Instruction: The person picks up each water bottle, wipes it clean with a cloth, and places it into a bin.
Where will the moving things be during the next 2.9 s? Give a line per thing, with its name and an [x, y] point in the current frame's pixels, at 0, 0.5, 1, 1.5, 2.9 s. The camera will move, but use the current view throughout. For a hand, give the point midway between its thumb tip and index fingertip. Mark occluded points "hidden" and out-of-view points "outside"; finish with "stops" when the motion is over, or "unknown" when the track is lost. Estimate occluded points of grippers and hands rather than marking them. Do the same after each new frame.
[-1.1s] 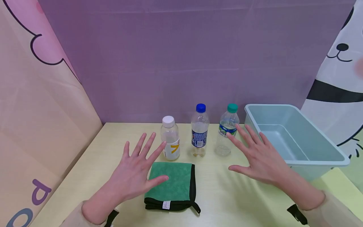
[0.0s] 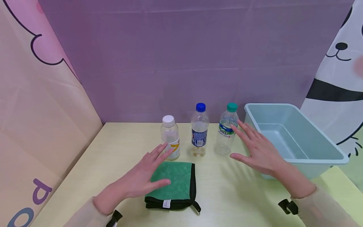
left hand: [167, 163] [173, 168] [176, 174] [176, 181] [173, 185]
right hand: [225, 139] [228, 135] [228, 130] unknown

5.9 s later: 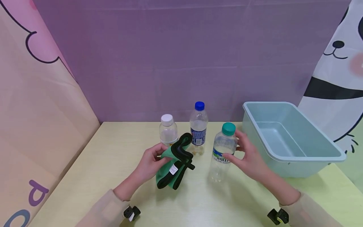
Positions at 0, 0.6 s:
green cloth with black trim: [175, 163] [189, 156]
left hand: [167, 155] [182, 143]

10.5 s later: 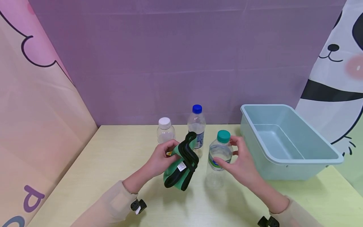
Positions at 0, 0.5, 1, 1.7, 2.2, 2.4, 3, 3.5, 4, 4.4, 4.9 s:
green cloth with black trim: [182, 163] [181, 164] [181, 164] [182, 162] [191, 157] [194, 158] [201, 163] [199, 173] [201, 167] [204, 157] [202, 166]
left hand: [177, 152] [176, 153] [176, 152] [177, 151] [186, 146] [191, 146] [197, 151] [196, 162] [197, 155] [198, 144] [198, 154]

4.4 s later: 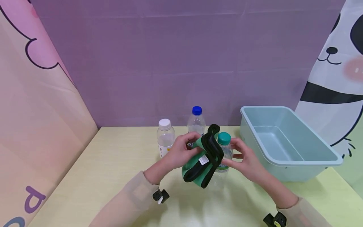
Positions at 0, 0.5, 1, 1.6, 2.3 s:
green cloth with black trim: [204, 158] [202, 167] [197, 181] [203, 161] [201, 168]
left hand: [198, 145] [198, 155] [195, 169] [197, 148] [197, 157]

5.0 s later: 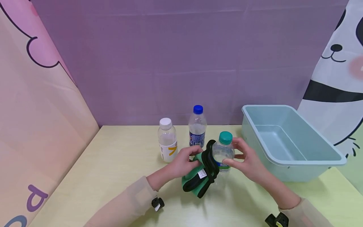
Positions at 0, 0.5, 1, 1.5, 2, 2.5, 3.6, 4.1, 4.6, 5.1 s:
green cloth with black trim: [201, 170] [202, 161] [193, 163] [189, 166] [186, 165] [185, 165] [184, 166] [184, 166] [192, 159] [202, 157]
left hand: [197, 158] [198, 149] [190, 150] [184, 153] [182, 153] [181, 153] [179, 154] [180, 154] [188, 147] [198, 145]

